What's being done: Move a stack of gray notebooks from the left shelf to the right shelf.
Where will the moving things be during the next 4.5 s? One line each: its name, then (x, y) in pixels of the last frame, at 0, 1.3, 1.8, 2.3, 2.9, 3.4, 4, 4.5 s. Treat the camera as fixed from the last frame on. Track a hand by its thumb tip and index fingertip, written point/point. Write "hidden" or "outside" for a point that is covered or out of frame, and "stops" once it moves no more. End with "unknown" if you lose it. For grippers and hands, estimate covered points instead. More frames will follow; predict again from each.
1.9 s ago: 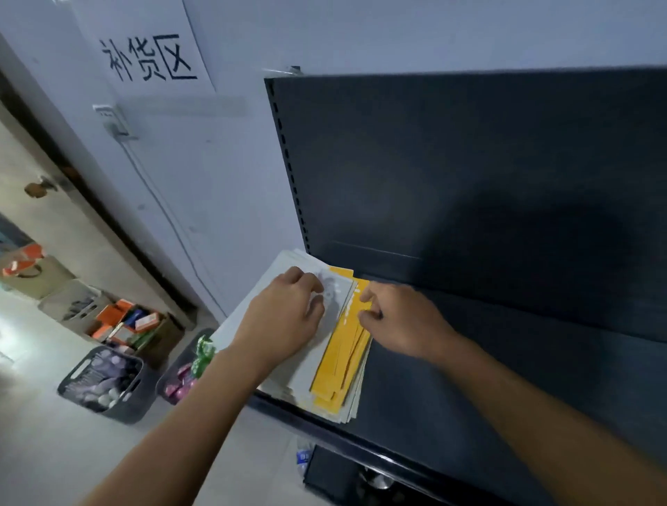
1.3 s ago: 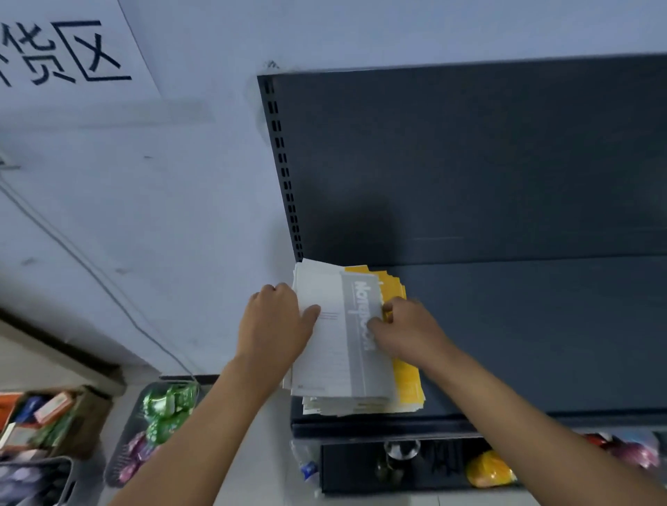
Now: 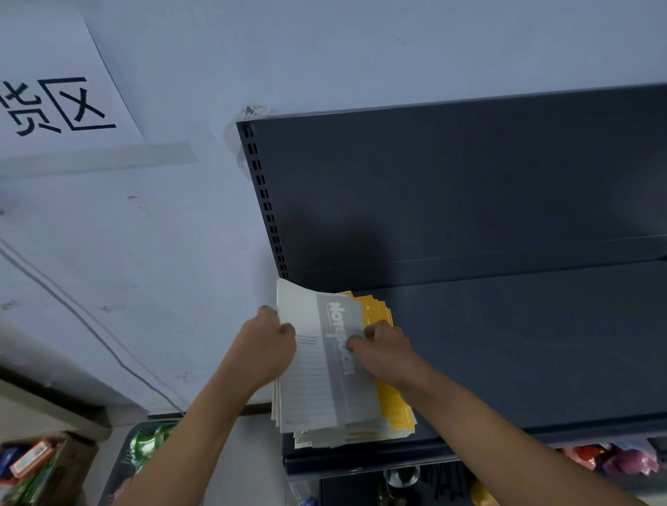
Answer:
stack of gray notebooks: (325, 357) (666, 384) outside outside outside outside outside outside
left hand: (285, 322)/(281, 329) (617, 343)/(598, 327) outside outside outside outside outside outside
right hand: (351, 335)/(363, 331) outside outside outside outside outside outside outside

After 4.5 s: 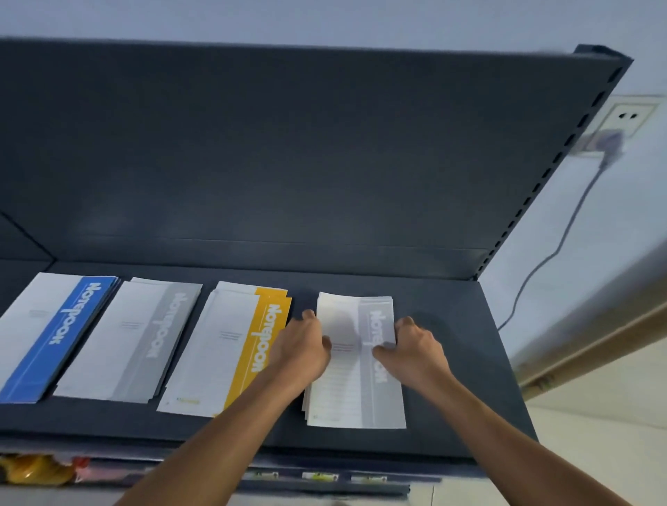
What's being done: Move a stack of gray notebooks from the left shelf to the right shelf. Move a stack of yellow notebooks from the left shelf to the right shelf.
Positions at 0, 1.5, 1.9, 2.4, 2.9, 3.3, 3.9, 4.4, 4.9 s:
left hand: (324, 331)/(312, 321) outside outside outside outside outside outside outside outside
right hand: (385, 348)/(396, 343) outside outside outside outside outside outside outside outside

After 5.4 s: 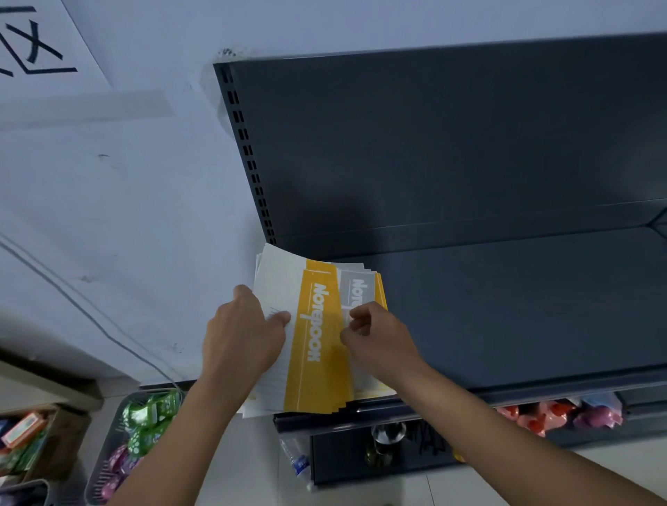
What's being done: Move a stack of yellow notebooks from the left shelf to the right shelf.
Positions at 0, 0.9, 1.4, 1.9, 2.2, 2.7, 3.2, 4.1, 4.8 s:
stack of yellow notebooks: (297, 332) (522, 320) outside outside outside outside outside outside outside
left hand: (283, 305)/(252, 306) (493, 281)/(465, 260) outside outside outside outside outside outside outside
right hand: (344, 328)/(350, 311) (541, 303)/(553, 300) outside outside outside outside outside outside outside

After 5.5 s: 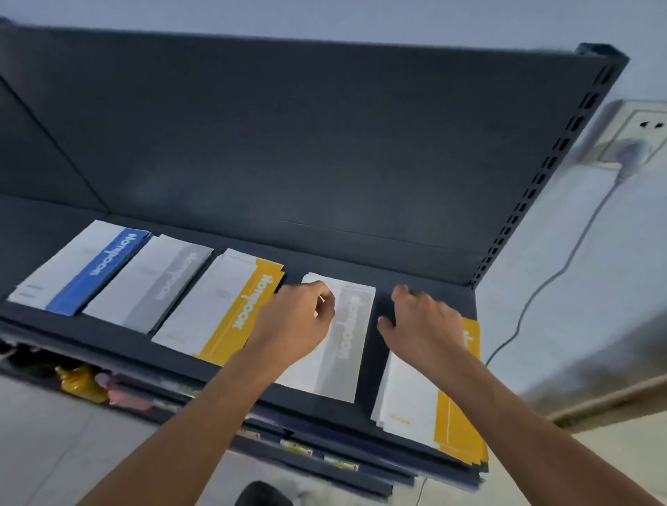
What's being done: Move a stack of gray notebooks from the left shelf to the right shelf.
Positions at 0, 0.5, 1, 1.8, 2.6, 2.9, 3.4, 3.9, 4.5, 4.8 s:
left hand: (330, 301)/(332, 302) (85, 272)/(97, 277) outside outside outside outside outside outside outside outside
right hand: (385, 311)/(399, 307) (138, 268)/(154, 254) outside outside outside outside outside outside outside outside

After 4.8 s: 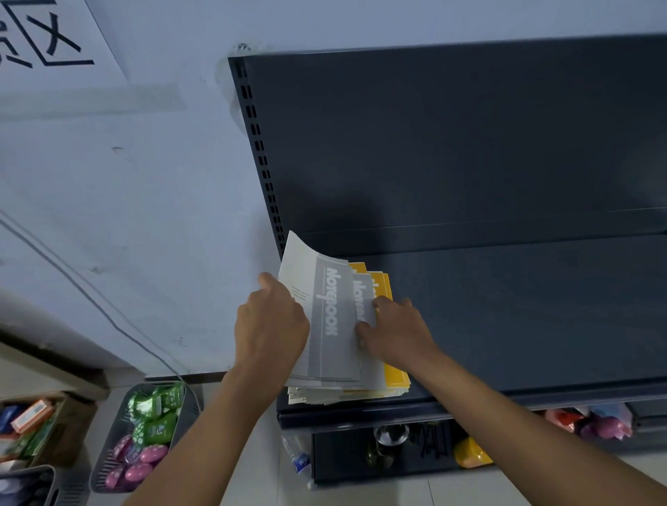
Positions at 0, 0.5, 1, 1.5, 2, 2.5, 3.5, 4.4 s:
stack of gray notebooks: (323, 318) (320, 319) (322, 314) (346, 312) (424, 335) outside outside outside
left hand: (281, 298)/(279, 299) (289, 299)/(281, 291) (286, 296)/(280, 282) (330, 295)/(313, 273) (396, 304)/(375, 277) (644, 337)/(611, 312) outside outside
right hand: (359, 320)/(373, 310) (354, 318)/(363, 311) (358, 319)/(367, 308) (366, 303)/(370, 306) (444, 337)/(444, 317) outside outside outside

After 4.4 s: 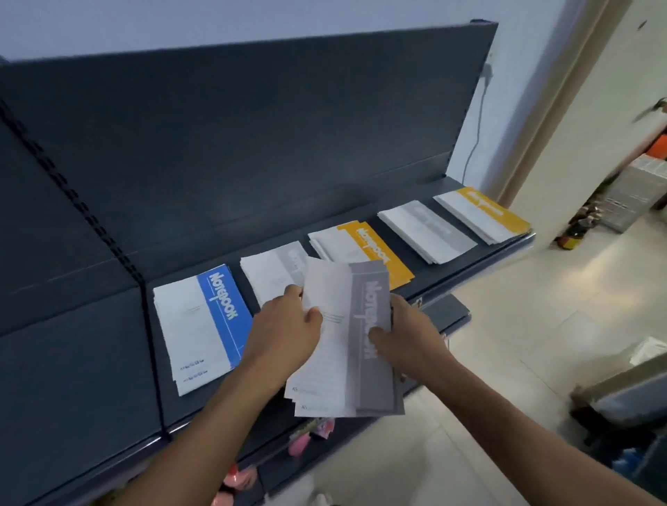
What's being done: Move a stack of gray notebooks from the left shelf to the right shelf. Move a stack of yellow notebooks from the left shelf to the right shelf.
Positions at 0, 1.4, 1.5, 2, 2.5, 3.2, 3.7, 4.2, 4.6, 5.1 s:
stack of gray notebooks: (345, 337) (291, 279) (291, 277) (282, 273) (282, 273) hidden hidden hidden hidden hidden
left hand: (314, 301)/(303, 289) (260, 273)/(245, 274) (258, 272)/(244, 272) (205, 291)/(195, 288) outside unknown
right hand: (375, 326)/(374, 303) (299, 258)/(301, 243) (297, 256)/(297, 239) (235, 270)/(226, 257) (21, 399)/(2, 384) outside outside outside outside outside

